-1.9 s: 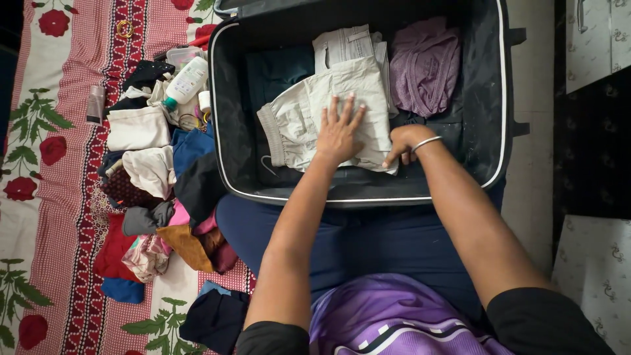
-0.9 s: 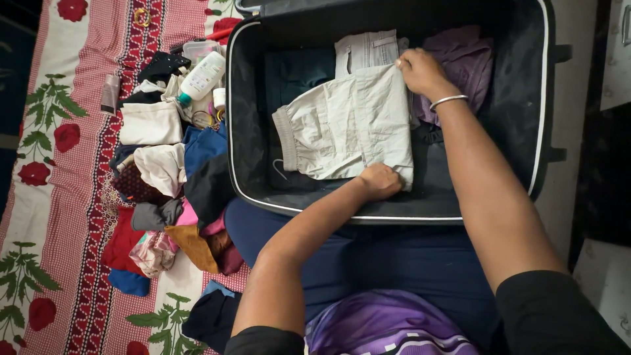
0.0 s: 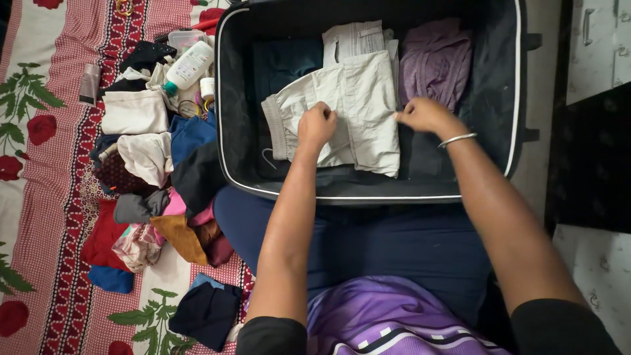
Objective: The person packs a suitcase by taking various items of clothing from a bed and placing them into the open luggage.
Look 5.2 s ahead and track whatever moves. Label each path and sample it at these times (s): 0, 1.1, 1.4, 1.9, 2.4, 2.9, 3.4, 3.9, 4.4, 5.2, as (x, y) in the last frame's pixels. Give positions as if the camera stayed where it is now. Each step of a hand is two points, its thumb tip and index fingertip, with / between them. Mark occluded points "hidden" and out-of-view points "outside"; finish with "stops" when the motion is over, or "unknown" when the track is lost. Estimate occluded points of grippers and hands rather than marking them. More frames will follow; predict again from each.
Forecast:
off-white drawstring shorts: (340, 115) (338, 119) (349, 119) (356, 120) (356, 120) (359, 118) (353, 117) (368, 97) (358, 96) (354, 98)
left hand: (334, 113)/(328, 114) (286, 127)/(274, 128) (311, 124)/(299, 123) (333, 130)/(320, 124) (337, 131)/(311, 112) (359, 132)/(327, 100) (306, 119)/(301, 111) (303, 107)/(304, 97) (302, 110)/(303, 102) (302, 112)/(300, 102)
right hand: (393, 116)/(408, 117) (383, 130)/(397, 127) (383, 131)/(398, 128) (384, 132)/(399, 127) (383, 132)/(398, 126) (382, 132)/(398, 128) (386, 126)/(397, 122) (421, 96)/(432, 89) (366, 120)/(388, 84) (411, 85)/(406, 78)

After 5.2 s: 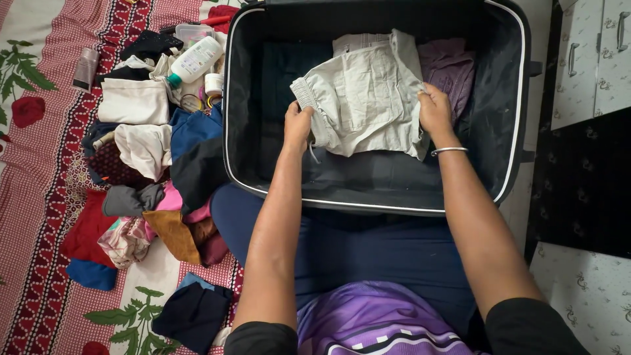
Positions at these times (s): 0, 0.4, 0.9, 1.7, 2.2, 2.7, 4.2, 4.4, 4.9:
off-white drawstring shorts: (363, 99) (356, 97) (352, 97) (345, 106) (346, 107) (351, 106) (431, 140) (438, 136) (433, 141)
left hand: (311, 108)/(309, 98) (311, 109)/(309, 100) (309, 100)/(311, 99) (317, 106)/(312, 100) (316, 105)/(314, 98) (317, 102)/(319, 95) (396, 140)/(388, 128) (406, 131)/(410, 110) (415, 163)/(425, 120)
right hand: (418, 92)/(414, 85) (389, 98)/(387, 85) (335, 116)/(334, 100) (378, 97)/(386, 86) (374, 105)/(386, 96) (377, 102)/(376, 96) (459, 155)/(482, 115) (453, 157)/(463, 139) (460, 192)/(459, 191)

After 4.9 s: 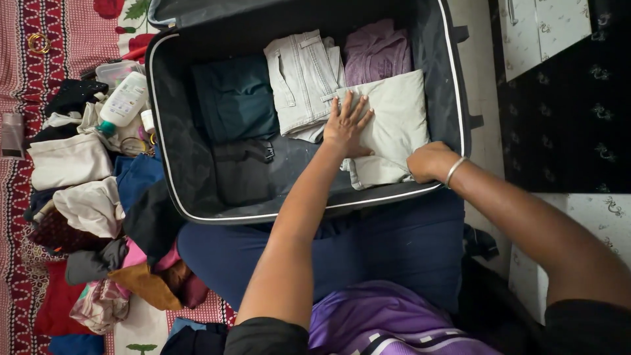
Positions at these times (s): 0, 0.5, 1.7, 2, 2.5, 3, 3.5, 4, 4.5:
left hand: (372, 155)/(372, 109) (385, 177)/(392, 132) (374, 165)/(368, 107) (373, 166)/(368, 109) (351, 125)/(341, 89) (320, 130)/(317, 88) (308, 124)/(309, 90) (336, 118)/(336, 88) (367, 137)/(360, 98)
right hand: (422, 172)/(423, 171) (402, 130)/(397, 118) (411, 162)/(404, 149) (422, 172)/(422, 169) (397, 150)/(394, 149) (395, 152)/(394, 151) (397, 149)/(396, 150) (398, 146)/(397, 147) (402, 175)/(386, 139)

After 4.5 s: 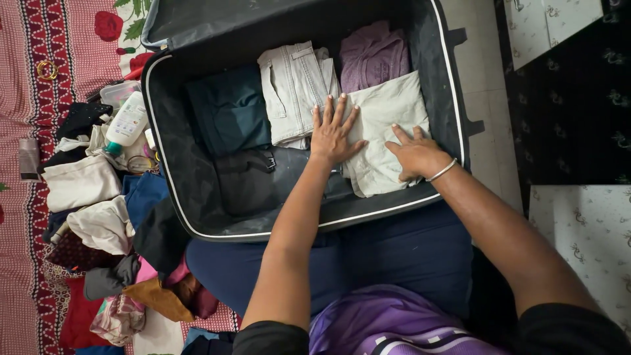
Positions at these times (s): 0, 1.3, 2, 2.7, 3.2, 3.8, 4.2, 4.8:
small black garment: (160, 234) (160, 234) (160, 234) (119, 256) (276, 208) (331, 190) (343, 185) (332, 175)
left hand: (366, 143)/(357, 105) (381, 190)/(387, 150) (141, 245)/(116, 248) (61, 259)/(74, 262) (225, 193)/(240, 200) (276, 197)/(264, 188) (297, 185)/(290, 175) (285, 182)/(287, 173)
right hand: (403, 179)/(387, 143) (402, 168)/(396, 137) (377, 154)/(379, 132) (327, 208)/(319, 186) (300, 216)/(296, 194) (341, 164)/(341, 156) (357, 165)/(360, 160) (366, 166)/(361, 142)

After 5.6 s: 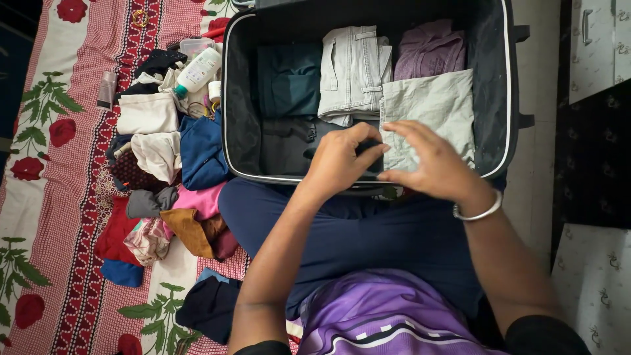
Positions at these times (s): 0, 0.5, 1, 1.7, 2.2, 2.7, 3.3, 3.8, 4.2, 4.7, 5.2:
small black garment: (367, 158) (400, 139) (409, 133) (413, 134) (426, 145) (399, 122) (372, 132) (368, 135) (366, 134) (382, 134) (413, 126)
left hand: (386, 150)/(378, 140) (368, 150)/(364, 133) (366, 141)/(355, 122) (376, 124)/(377, 117) (409, 154)/(397, 113) (361, 99)/(360, 94) (353, 97)/(360, 99) (351, 96)/(359, 95) (348, 95)/(354, 94) (335, 97)/(341, 95) (348, 124)/(366, 125)
right hand: (386, 172)/(390, 126) (414, 135)/(426, 127) (426, 125)/(435, 117) (422, 130)/(430, 120) (419, 130)/(427, 121) (430, 118)/(442, 108) (387, 144)/(393, 135) (398, 145)/(393, 136) (386, 154)/(388, 144) (408, 140)/(420, 120) (451, 111)/(460, 89)

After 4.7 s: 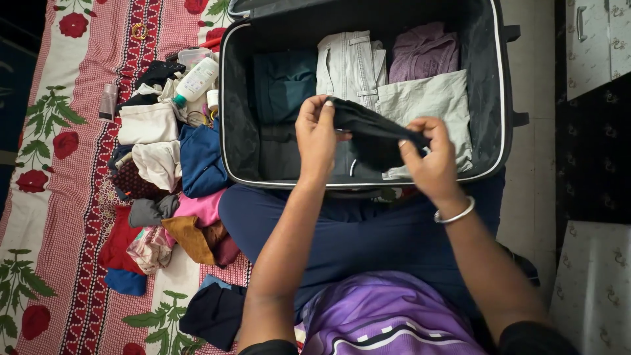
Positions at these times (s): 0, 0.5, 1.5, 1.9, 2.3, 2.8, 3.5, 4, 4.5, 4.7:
small black garment: (377, 136) (406, 127) (387, 152) (378, 141) (366, 149) (379, 143) (362, 132) (416, 109) (432, 75) (438, 72)
left hand: (329, 101)/(335, 98) (343, 127)/(362, 127) (380, 162)/(390, 129) (356, 120)/(347, 104) (342, 119)/(340, 115) (346, 136)/(338, 125) (360, 132)/(360, 130) (343, 129)/(332, 119) (337, 137)/(326, 130) (338, 137)/(327, 130)
right hand: (402, 141)/(413, 122) (442, 112)/(450, 91) (390, 173)/(394, 122) (413, 149)/(412, 137) (399, 147)/(393, 135) (403, 134)/(405, 116) (361, 161)/(371, 126) (425, 110)/(425, 92) (439, 77)/(446, 70) (445, 63)/(450, 58)

